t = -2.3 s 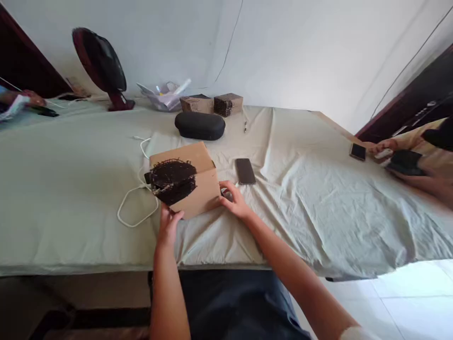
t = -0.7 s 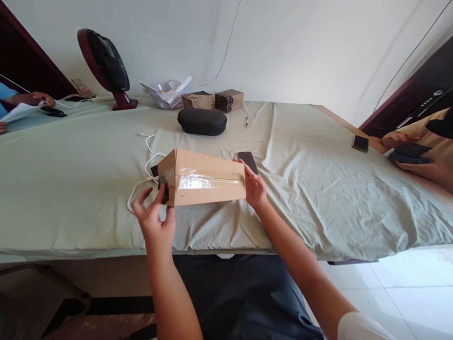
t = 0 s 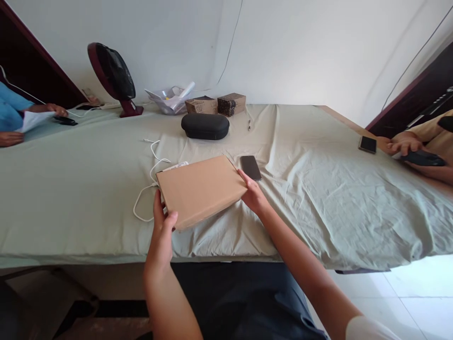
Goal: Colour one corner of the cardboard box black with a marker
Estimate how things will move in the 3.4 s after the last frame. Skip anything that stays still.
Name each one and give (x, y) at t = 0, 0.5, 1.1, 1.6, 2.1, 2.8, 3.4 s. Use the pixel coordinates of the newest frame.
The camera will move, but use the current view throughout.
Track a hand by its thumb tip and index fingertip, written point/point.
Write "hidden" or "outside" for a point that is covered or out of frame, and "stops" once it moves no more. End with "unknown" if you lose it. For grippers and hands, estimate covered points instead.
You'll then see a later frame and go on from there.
cardboard box with a blackened corner: (201, 191) (215, 197) (198, 189) (192, 180) (183, 173) (178, 175) (188, 185)
left hand: (173, 208)/(159, 188) (211, 232)/(191, 189) (177, 217)/(189, 195) (192, 215)/(159, 188) (224, 199)/(150, 202) (210, 204)/(147, 191) (201, 206)/(156, 185)
right hand: (247, 180)/(236, 171) (249, 177)/(237, 179) (254, 172)/(236, 170) (233, 194)/(228, 182) (211, 226)/(212, 187) (215, 211)/(220, 178) (216, 208)/(219, 179)

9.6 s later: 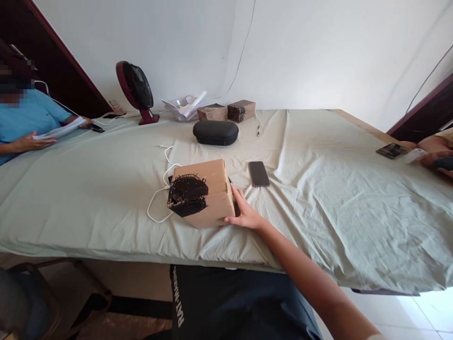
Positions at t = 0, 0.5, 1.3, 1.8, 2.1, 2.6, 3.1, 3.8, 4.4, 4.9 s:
cardboard box with a blackened corner: (202, 194) (202, 194) (206, 197) (207, 202) (204, 201) (201, 205) (208, 198) (204, 197) (209, 194) (213, 190)
black marker pen: (231, 184) (231, 184) (231, 184) (231, 184) (231, 184) (231, 184) (237, 187) (247, 190) (253, 205) (279, 218)
small black marker cap: hidden hidden hidden hidden hidden hidden hidden (248, 177) (241, 185) (231, 199)
right hand: (223, 223)/(230, 182) (224, 223)/(230, 182) (236, 213)/(230, 186) (236, 213)/(227, 190) (237, 209)/(229, 189) (238, 194)/(232, 191) (233, 193)/(233, 193) (244, 183)/(242, 183) (244, 192)/(242, 188) (272, 221)/(245, 209)

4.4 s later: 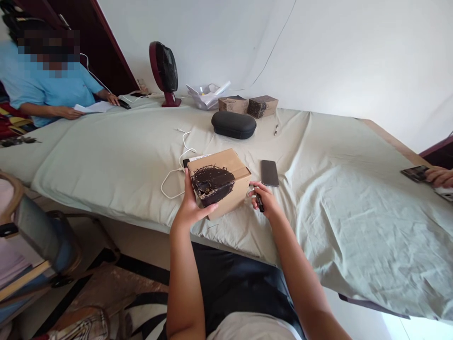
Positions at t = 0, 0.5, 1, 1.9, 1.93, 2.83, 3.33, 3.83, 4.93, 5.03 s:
cardboard box with a blackened corner: (220, 181) (224, 179) (228, 184) (220, 187) (219, 187) (219, 189) (207, 180) (207, 169) stops
black marker pen: (258, 200) (286, 211) (272, 212) (255, 220) (255, 220) (269, 202) (285, 188) (265, 188) (248, 180) (251, 177)
small black marker cap: (253, 178) (243, 187) (243, 187) (243, 187) (243, 187) (243, 187) (243, 187) (243, 187) (240, 179) (244, 174)
right hand: (252, 187)/(251, 182) (278, 213)/(254, 199) (242, 194)/(243, 195) (231, 214)/(231, 215) (231, 214)/(231, 214) (246, 192)/(247, 193) (266, 179)/(266, 179) (262, 190)/(261, 184) (246, 181)/(246, 180) (250, 177)/(248, 178)

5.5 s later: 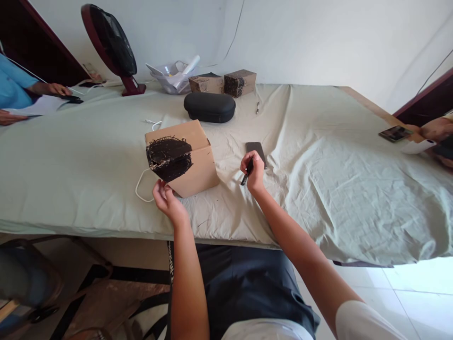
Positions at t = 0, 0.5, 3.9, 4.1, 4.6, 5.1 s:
cardboard box with a blackened corner: (182, 159) (182, 157) (208, 145) (211, 147) (203, 144) (236, 153)
black marker pen: (247, 173) (237, 173) hidden (238, 182) stops
dark smartphone: (256, 154) (256, 154) (235, 168) (261, 177) (260, 174) (261, 179)
left hand: (169, 188)/(160, 180) (171, 185)/(171, 178) (210, 167)/(203, 152) (207, 166)/(201, 153) (206, 168)/(198, 154) (210, 183)/(193, 163)
right hand: (254, 153)/(246, 163) (230, 182)/(224, 178) (250, 159)/(225, 161) (268, 169)/(260, 173) (256, 172)/(264, 163) (260, 194)/(277, 150)

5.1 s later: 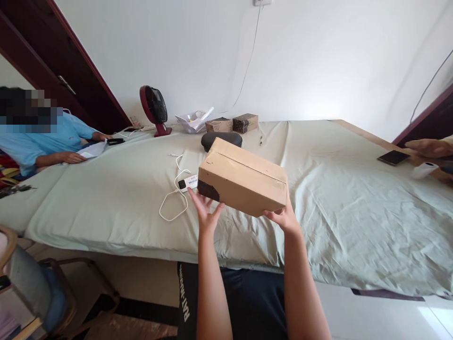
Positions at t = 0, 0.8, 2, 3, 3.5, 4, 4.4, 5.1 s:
cardboard box with a blackened corner: (243, 178) (247, 182) (243, 199) (252, 200) (256, 193) (257, 191) (246, 207) (252, 229)
left hand: (223, 203)/(208, 186) (221, 206)/(214, 202) (198, 205)/(209, 203) (217, 210)/(218, 207) (215, 204)/(225, 205) (228, 225)/(223, 200) (229, 240)/(222, 216) (230, 253)/(234, 209)
right hand: (263, 210)/(275, 175) (274, 202)/(280, 175) (294, 216)/(288, 208) (294, 209)/(288, 195) (285, 211)/(284, 189) (264, 217)/(305, 177) (258, 239)/(279, 178) (265, 264)/(277, 193)

